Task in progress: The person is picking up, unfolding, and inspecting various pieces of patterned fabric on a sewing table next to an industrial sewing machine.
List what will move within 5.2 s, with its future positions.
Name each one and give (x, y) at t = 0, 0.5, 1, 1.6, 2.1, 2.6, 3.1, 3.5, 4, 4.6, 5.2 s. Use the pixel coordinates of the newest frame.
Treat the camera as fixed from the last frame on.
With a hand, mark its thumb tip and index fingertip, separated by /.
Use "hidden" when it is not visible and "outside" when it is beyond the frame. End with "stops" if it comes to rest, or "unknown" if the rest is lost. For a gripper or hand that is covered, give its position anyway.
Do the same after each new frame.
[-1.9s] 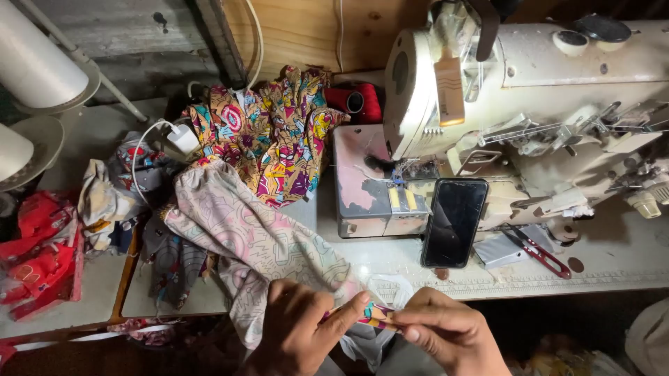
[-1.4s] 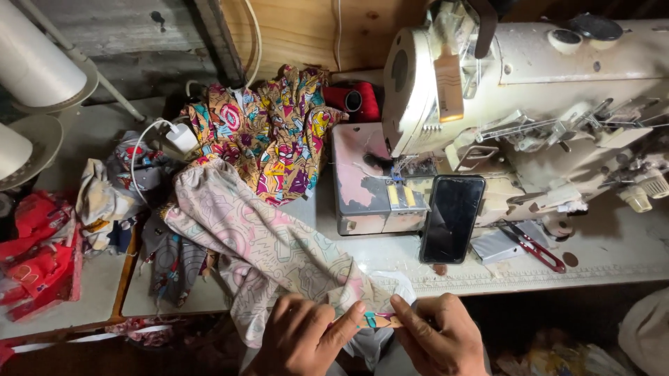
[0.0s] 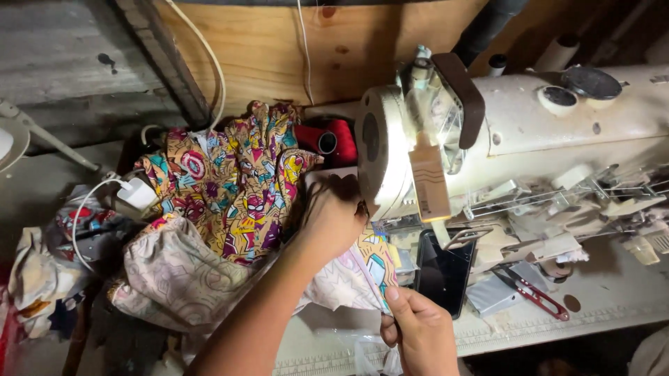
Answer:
inside-out pale patterned pants: (225, 284) (218, 284) (226, 277) (215, 276) (213, 278) (212, 311) (225, 316) (198, 297) (242, 297) (218, 283) (215, 287)
left hand: (371, 201)/(360, 200) (364, 196)/(368, 192) (330, 185)/(353, 180) (340, 198)/(343, 197) (360, 212)/(368, 207) (354, 271)/(350, 269) (338, 229)/(313, 240) (371, 297)/(354, 297) (353, 271)/(353, 253) (349, 252)/(344, 255) (352, 271)/(349, 275)
right hand: (389, 289)/(377, 300) (390, 302)/(384, 322) (395, 263)/(380, 299) (374, 241)/(375, 235) (382, 254)/(363, 236) (415, 265)/(394, 249) (400, 267)/(384, 269) (363, 319)/(374, 330) (375, 344)/(373, 327) (371, 325)/(370, 311) (372, 323)/(378, 316)

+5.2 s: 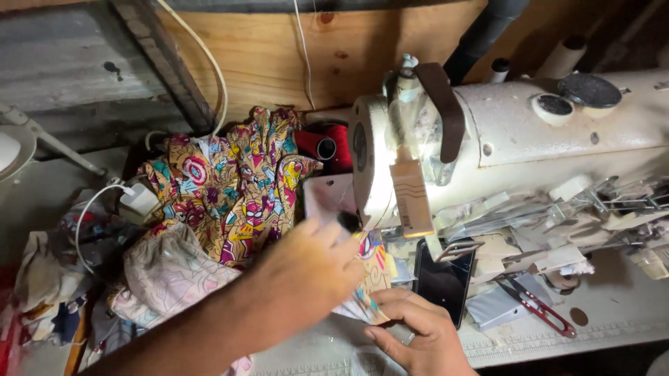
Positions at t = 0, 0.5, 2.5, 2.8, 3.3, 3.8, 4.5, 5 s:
inside-out pale patterned pants: (209, 290) (218, 291) (208, 278) (198, 282) (191, 298) (197, 296) (186, 315) (189, 321)
red-handled thread snips: (539, 307) (539, 307) (539, 307) (529, 298) (561, 298) (350, 262) (378, 284) (358, 358)
left hand: (347, 277)/(344, 280) (361, 312)/(359, 320) (345, 209)/(333, 196) (291, 223)/(291, 231) (327, 265)/(313, 269) (303, 265)/(294, 283) (316, 323)/(305, 331) (312, 321)/(319, 319)
right hand: (367, 330)/(373, 323) (374, 329)/(371, 316) outside (528, 303)/(526, 288) (584, 307)/(571, 284) (351, 270)/(361, 246) (353, 283)/(360, 293) (351, 347)/(359, 313)

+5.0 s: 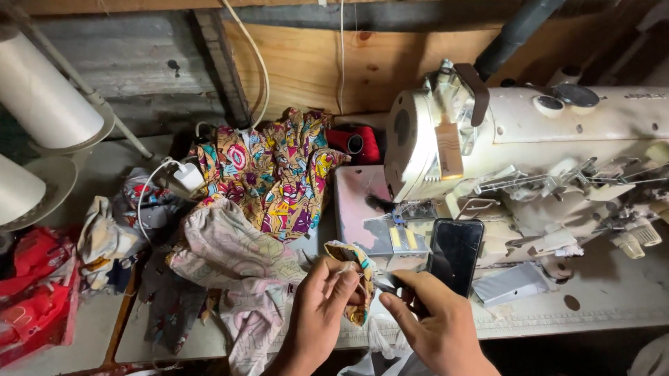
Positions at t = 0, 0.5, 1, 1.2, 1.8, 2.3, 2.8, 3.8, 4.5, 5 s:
inside-out pale patterned pants: (249, 269) (254, 267) (256, 265) (257, 265) (260, 261) (265, 283) (283, 283) (271, 262) (268, 254) (260, 255)
red-handled thread snips: (399, 289) (405, 305) (424, 293) (410, 290) (535, 284) stops
left hand: (353, 274)/(355, 278) (381, 284)/(366, 279) (368, 265)/(375, 266) (372, 269)/(383, 267) (279, 334)/(260, 319) (263, 334)/(264, 360) (236, 279)/(245, 267) (375, 343)/(373, 345) (420, 340)/(379, 328) (339, 309)/(338, 321)
right hand: (384, 299)/(390, 273) (379, 296)/(381, 294) (410, 302)/(419, 269) (398, 293)/(409, 275) (526, 291)/(535, 271) (329, 351)/(320, 327) (366, 325)/(364, 310) (395, 309)/(390, 293) (402, 326)/(408, 326) (402, 326)/(402, 344)

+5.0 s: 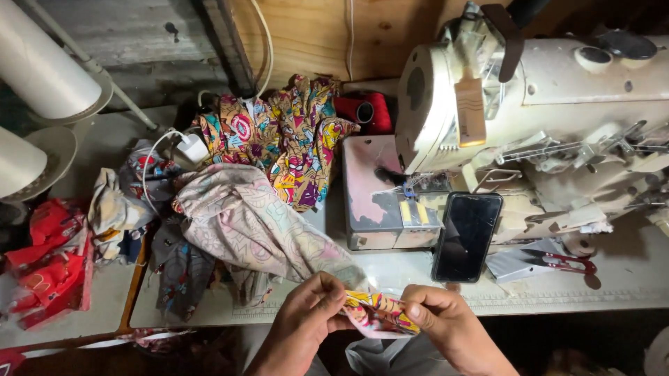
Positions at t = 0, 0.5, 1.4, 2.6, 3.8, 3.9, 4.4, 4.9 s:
inside-out pale patterned pants: (261, 232) (259, 234) (263, 234) (263, 222) (256, 220) (256, 219) (255, 216) (259, 224)
left hand: (342, 288)/(340, 299) (368, 330)/(364, 300) (349, 335)/(356, 319) (387, 171)/(389, 167) (374, 167)/(374, 167) (378, 169)/(381, 167) (383, 176)/(389, 177) (401, 205)/(393, 208)
right hand: (407, 306)/(407, 323) (417, 319)/(403, 310) (421, 334)/(415, 315) (412, 254)/(400, 267) (407, 209)/(406, 198) (414, 216)/(399, 194) (413, 220)/(401, 194) (427, 221)/(396, 203)

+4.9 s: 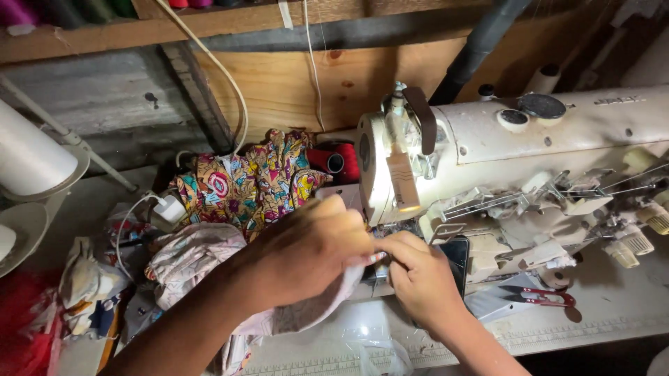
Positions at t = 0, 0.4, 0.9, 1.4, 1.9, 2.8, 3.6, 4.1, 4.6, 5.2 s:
inside-out pale patterned pants: (235, 282) (233, 285) (232, 271) (232, 267) (232, 269) (230, 273) (233, 267) (229, 270) (221, 270) (209, 280)
left hand: (367, 257)/(360, 260) (366, 261)/(340, 257) (371, 310)/(364, 298) (362, 260)/(351, 261) (375, 292)/(375, 297) (366, 285)/(366, 290) (353, 234)/(347, 246) (369, 221)/(366, 230) (352, 218)/(351, 223) (332, 252)/(320, 248)
right hand: (402, 265)/(371, 250) (392, 268)/(379, 276) (376, 351)/(374, 347) (370, 319)/(370, 307) (371, 316)/(374, 312) (378, 315)/(377, 307) (387, 301)/(385, 288) unknown

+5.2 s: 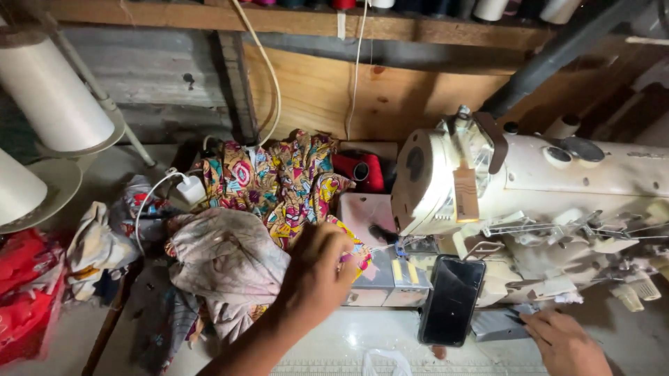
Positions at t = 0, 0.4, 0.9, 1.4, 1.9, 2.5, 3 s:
inside-out pale patterned pants: (232, 266) (237, 263) (243, 265) (244, 265) (244, 271) (245, 274) (251, 274)
red-handled thread snips: (531, 321) (536, 320) (427, 293) (395, 264) (379, 309) (404, 328) (425, 338)
left hand: (354, 257)/(344, 251) (357, 256)/(340, 263) (348, 268)/(335, 279) (349, 279)/(338, 287) (346, 315)/(333, 323) (386, 328)/(381, 306) (380, 296)/(383, 302)
right hand: (532, 330)/(523, 317) (539, 335)/(532, 314) (419, 303)/(427, 273) (390, 276)/(397, 264) (382, 318)/(382, 305) (382, 326)/(378, 334) (405, 330)/(409, 303)

